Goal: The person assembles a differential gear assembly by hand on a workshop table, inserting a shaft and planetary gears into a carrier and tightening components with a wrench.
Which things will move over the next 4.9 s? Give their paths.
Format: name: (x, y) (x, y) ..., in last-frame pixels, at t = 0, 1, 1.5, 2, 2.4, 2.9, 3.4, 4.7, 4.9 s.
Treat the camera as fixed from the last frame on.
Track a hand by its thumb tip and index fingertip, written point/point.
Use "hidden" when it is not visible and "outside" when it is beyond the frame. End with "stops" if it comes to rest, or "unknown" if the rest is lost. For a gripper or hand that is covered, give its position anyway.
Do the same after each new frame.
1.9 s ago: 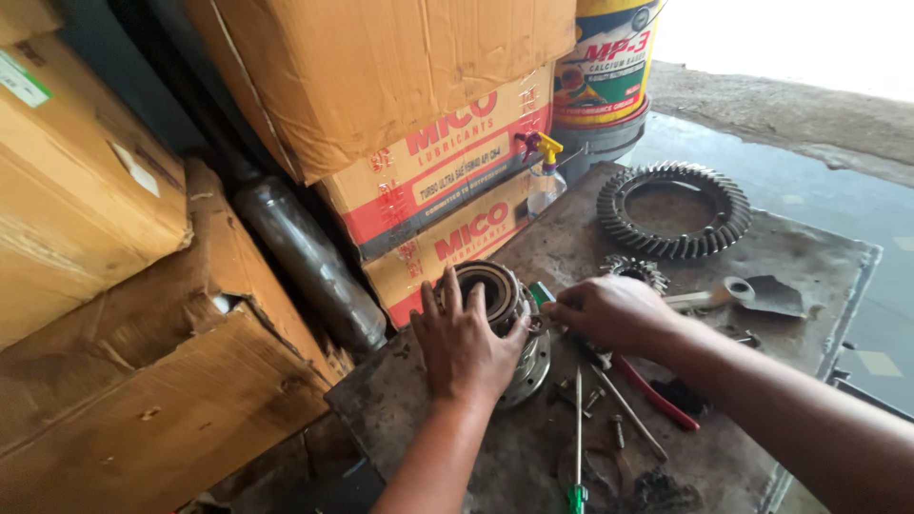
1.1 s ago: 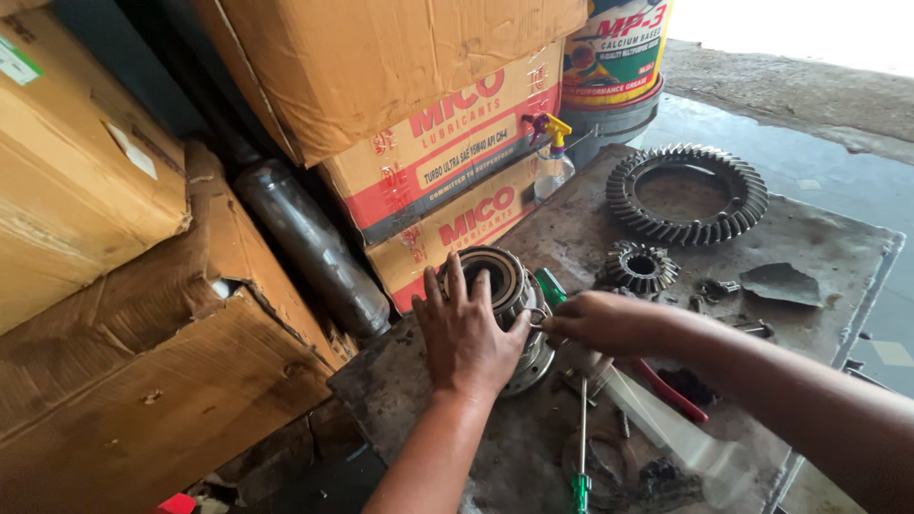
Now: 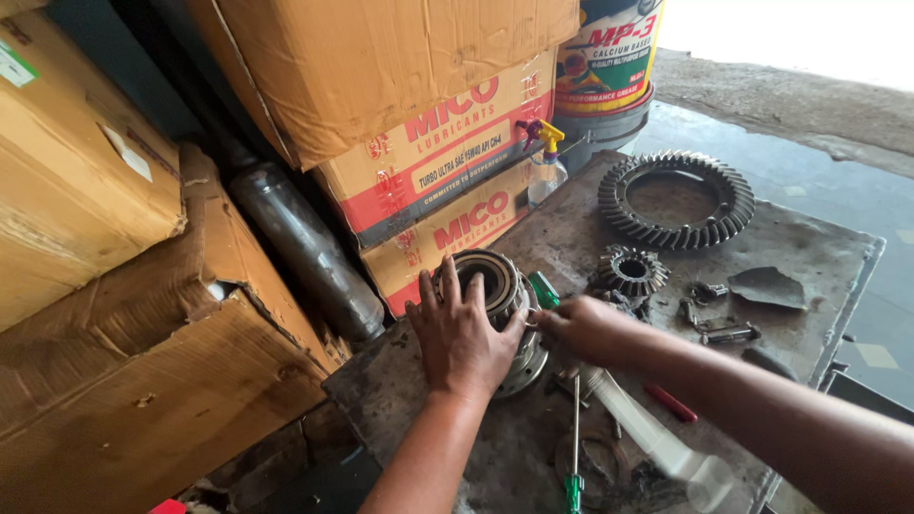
steel ring wrench: (626, 408) (668, 324) (607, 419) (666, 292) (630, 403) (524, 322) (633, 381) (529, 315) (567, 423)
left hand: (527, 308)/(471, 271) (506, 328)/(412, 289) (507, 329)/(415, 290) (508, 326)/(413, 286) (510, 328)/(414, 287) (510, 328)/(413, 287) (509, 327)/(414, 288) (513, 322)/(417, 281) (513, 318)/(414, 280)
right hand: (530, 312)/(548, 347) (518, 327)/(541, 331) (525, 334)/(521, 356) (522, 322)/(544, 319) (522, 334)/(531, 358) (526, 326)/(542, 335) (527, 332)/(539, 353) (530, 318)/(552, 316) (527, 345)/(530, 356)

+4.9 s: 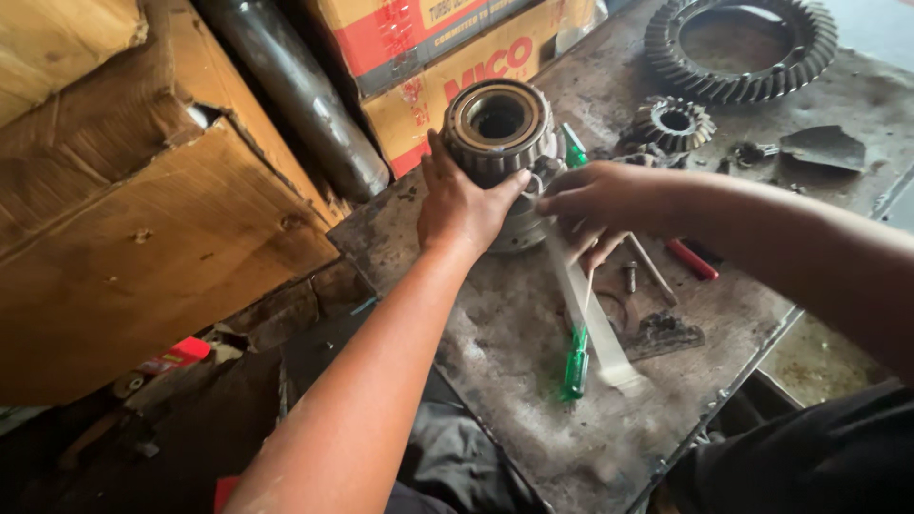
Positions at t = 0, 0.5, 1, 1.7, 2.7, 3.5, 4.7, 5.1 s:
steel ring wrench: (578, 286) (613, 277) (732, 162) (743, 172) (554, 171) (569, 295) (614, 278) (712, 148)
right hand: (544, 203)/(545, 219) (554, 191)/(539, 209) (546, 169)/(563, 169) (556, 168)/(562, 175) (564, 173)/(569, 188) (542, 205)/(528, 215) (550, 200)/(541, 224) (560, 173)/(578, 169)

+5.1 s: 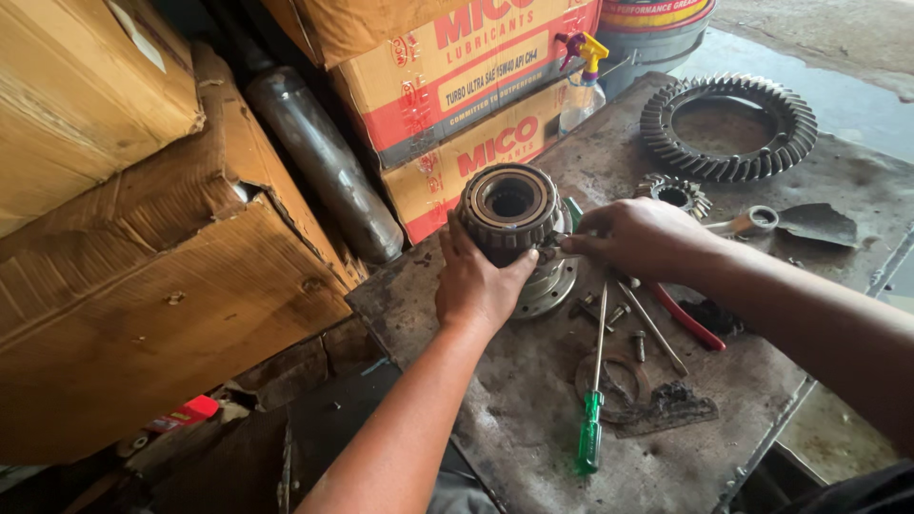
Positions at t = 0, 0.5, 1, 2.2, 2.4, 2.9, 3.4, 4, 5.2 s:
steel ring wrench: (707, 228) (559, 364) (721, 239) (708, 238) (557, 251) (622, 370) (551, 268) (550, 260) (689, 221)
left hand: (537, 255)/(442, 213) (536, 253)/(441, 210) (536, 253)/(444, 212) (535, 257)/(444, 215) (532, 259)/(446, 217) (535, 256)/(446, 215) (536, 256)/(446, 212) (530, 259)/(446, 218) (504, 263)/(498, 214)
right hand: (568, 247)/(583, 242) (543, 287)/(533, 293) (564, 244)/(588, 249) (550, 250)/(586, 259) (553, 260)/(586, 274) (554, 278)/(541, 303) (560, 270)/(558, 298) (551, 258)/(568, 284) (548, 259)/(578, 253)

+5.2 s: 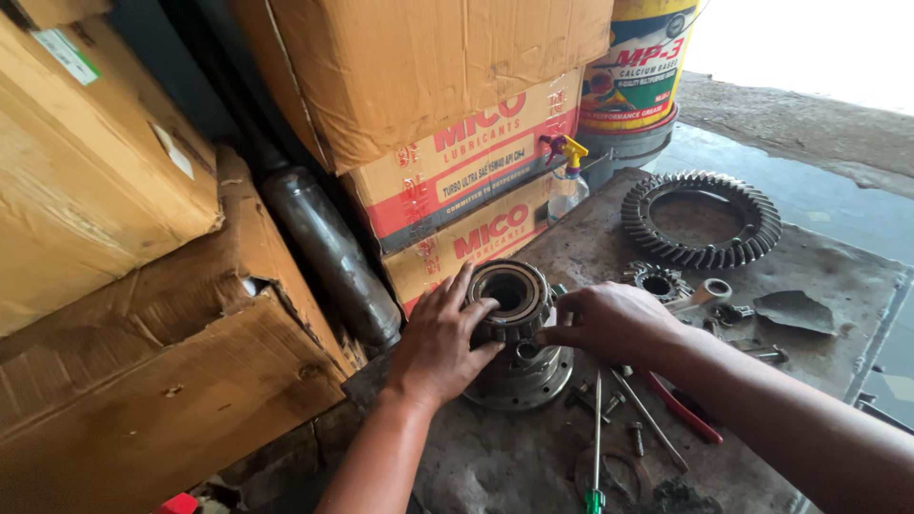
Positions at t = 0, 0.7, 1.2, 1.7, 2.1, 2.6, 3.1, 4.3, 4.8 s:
steel ring wrench: (671, 307) (581, 404) (557, 352) (582, 338) (626, 438) (706, 310) (626, 439) (666, 409) (620, 415)
differential carrier with bearing: (516, 334) (516, 331) (521, 329) (532, 323) (527, 325) (534, 324) (527, 318) stops
left hand: (501, 346)/(493, 298) (506, 346)/(494, 302) (521, 345)/(500, 307) (544, 364)/(520, 292) (558, 327)/(523, 285) (562, 322)/(509, 265) stops
right hand: (542, 342)/(571, 333) (556, 380)/(545, 398) (567, 358)/(575, 369) (598, 337)/(593, 355) (574, 337)/(564, 363) (566, 326)/(598, 325) (565, 324)/(570, 368) (581, 325)/(575, 352) (579, 329)/(570, 351)

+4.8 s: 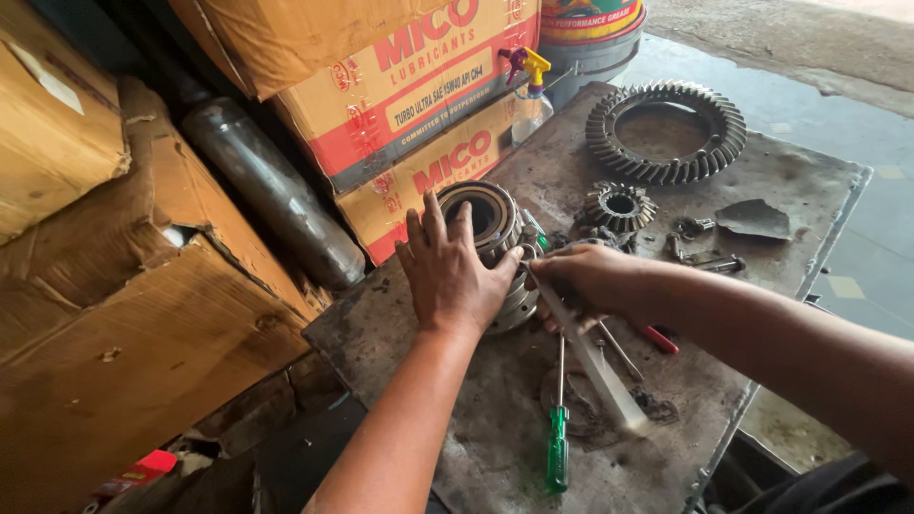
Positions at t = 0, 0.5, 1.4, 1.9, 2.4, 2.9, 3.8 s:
steel ring wrench: (583, 346) (679, 236) (590, 347) (653, 319) (658, 205) (703, 247) (606, 359)
left hand: (520, 253)/(457, 202) (519, 255)/(460, 203) (518, 255)/(459, 205) (518, 252)/(458, 207) (521, 256)/(463, 208) (518, 259)/(464, 210) (505, 292)/(473, 224)
right hand: (540, 263)/(532, 286) (541, 251)/(560, 251) (537, 269)/(535, 290) (544, 251)/(543, 275) (538, 238)/(556, 231) (537, 250)/(549, 248) (537, 274)/(525, 288)

